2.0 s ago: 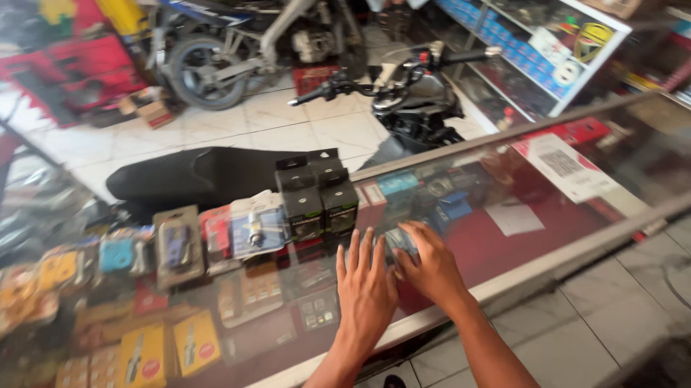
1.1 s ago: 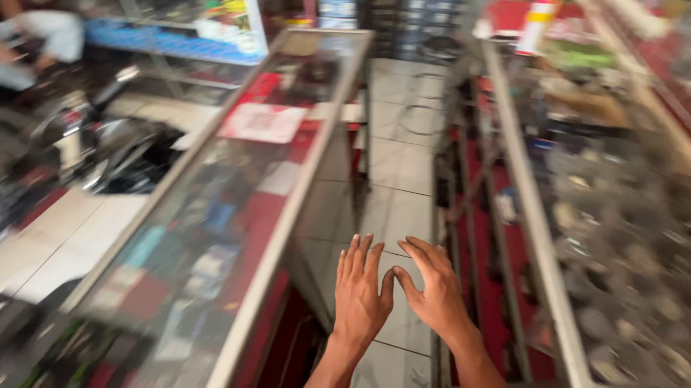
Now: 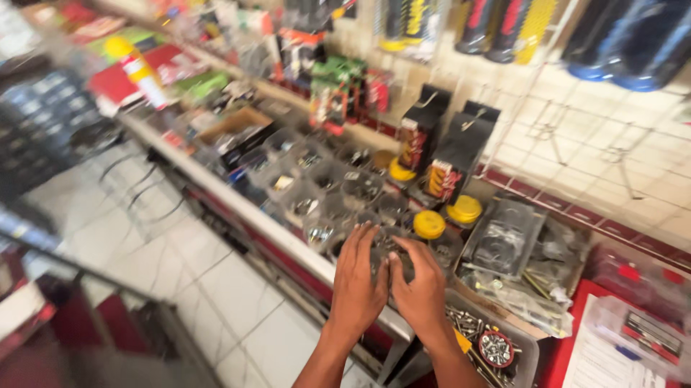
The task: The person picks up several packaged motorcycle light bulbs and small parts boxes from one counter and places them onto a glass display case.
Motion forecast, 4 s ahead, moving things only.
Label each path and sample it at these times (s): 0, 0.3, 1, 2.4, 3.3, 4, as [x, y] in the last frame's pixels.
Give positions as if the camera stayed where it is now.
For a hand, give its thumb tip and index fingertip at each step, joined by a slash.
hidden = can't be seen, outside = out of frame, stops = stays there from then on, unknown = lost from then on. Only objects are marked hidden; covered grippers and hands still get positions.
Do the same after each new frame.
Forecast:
black box with yellow spring graphic (N-MAX label): [451, 168] [451, 168] [466, 165] [447, 176] [436, 190] [446, 196]
left hand: [384, 262]/[374, 227] [390, 249]/[389, 220] [469, 142]/[456, 123] [464, 133]/[461, 137] [467, 140]/[477, 140] [440, 154]/[456, 152]
right hand: [393, 254]/[397, 237] [435, 238]/[449, 221] [445, 203]/[489, 177] [430, 209]/[464, 193] [432, 223]/[470, 195] [440, 231]/[476, 201]

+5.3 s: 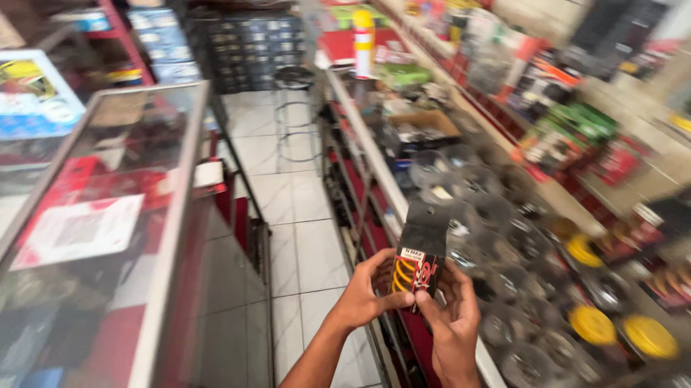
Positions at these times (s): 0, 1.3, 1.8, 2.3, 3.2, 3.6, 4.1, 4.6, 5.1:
black box with yellow spring graphic (N-MAX label): [419, 259] outside outside outside outside outside outside outside outside
left hand: [415, 301]/[411, 256] outside outside outside outside outside outside outside outside
right hand: [418, 294]/[440, 261] outside/[16, 371] outside outside outside outside outside outside outside

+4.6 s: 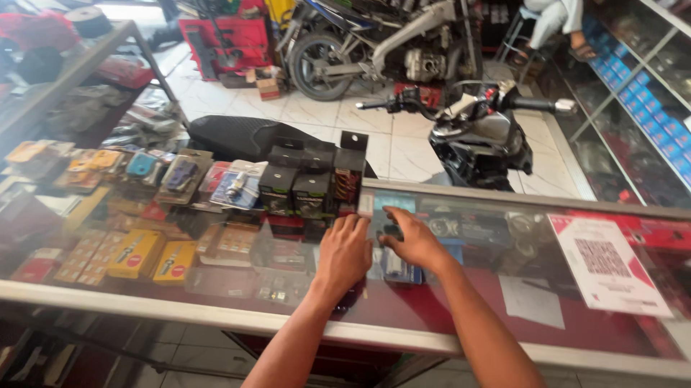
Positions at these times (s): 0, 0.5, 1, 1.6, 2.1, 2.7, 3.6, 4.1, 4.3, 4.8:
left hand: [369, 244]/[366, 222] [418, 295]/[423, 261] outside/[462, 363] outside unknown
right hand: [381, 239]/[387, 205] [428, 298]/[444, 269] outside outside unknown

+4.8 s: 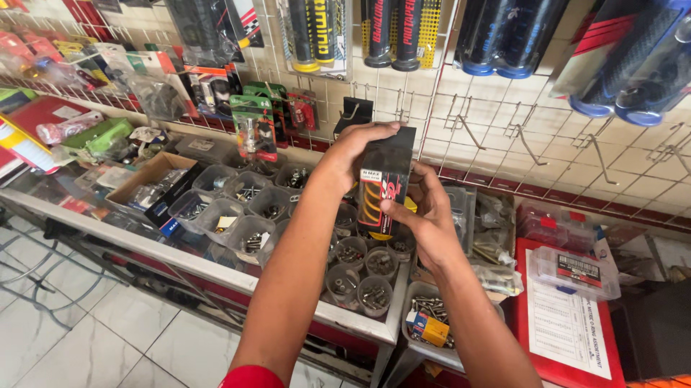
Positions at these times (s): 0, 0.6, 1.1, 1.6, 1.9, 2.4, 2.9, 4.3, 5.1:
black box with yellow spring graphic (N-MAX label): [383, 185] [367, 219] [323, 283] outside outside outside hidden hidden hidden
left hand: [393, 127]/[405, 125] [367, 253]/[354, 214] [338, 309]/[311, 274] outside outside outside unknown
right hand: [381, 206]/[397, 163] [370, 243]/[381, 201] [344, 314]/[341, 273] outside outside outside outside unknown

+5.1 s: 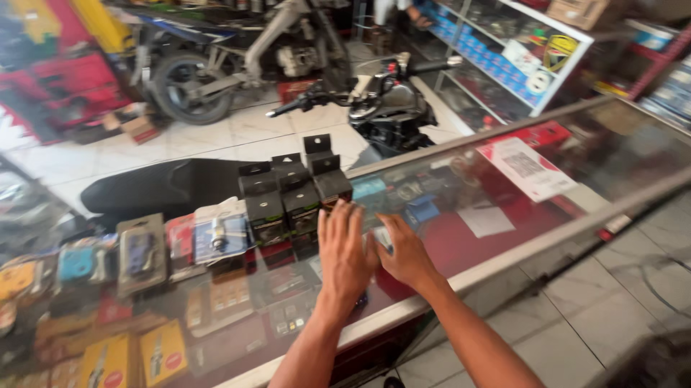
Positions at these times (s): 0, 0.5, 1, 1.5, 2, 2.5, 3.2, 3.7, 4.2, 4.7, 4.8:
left hand: [367, 233]/[359, 207] [475, 311]/[476, 283] [594, 387]/[608, 362] outside outside unknown
right hand: [376, 243]/[379, 212] [490, 319]/[507, 299] outside/[633, 387] outside outside unknown

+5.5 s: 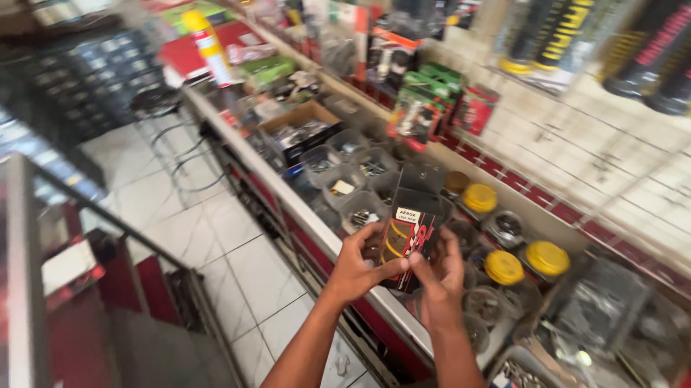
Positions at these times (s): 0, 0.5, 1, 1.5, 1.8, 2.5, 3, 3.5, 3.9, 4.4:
black box with yellow spring graphic (AEROX label): [410, 234] [273, 328] outside outside outside outside outside hidden hidden hidden
left hand: [406, 265]/[399, 230] [307, 317]/[298, 293] outside outside outside outside unknown
right hand: [415, 256]/[431, 226] [317, 319]/[319, 281] outside outside outside outside outside outside outside outside

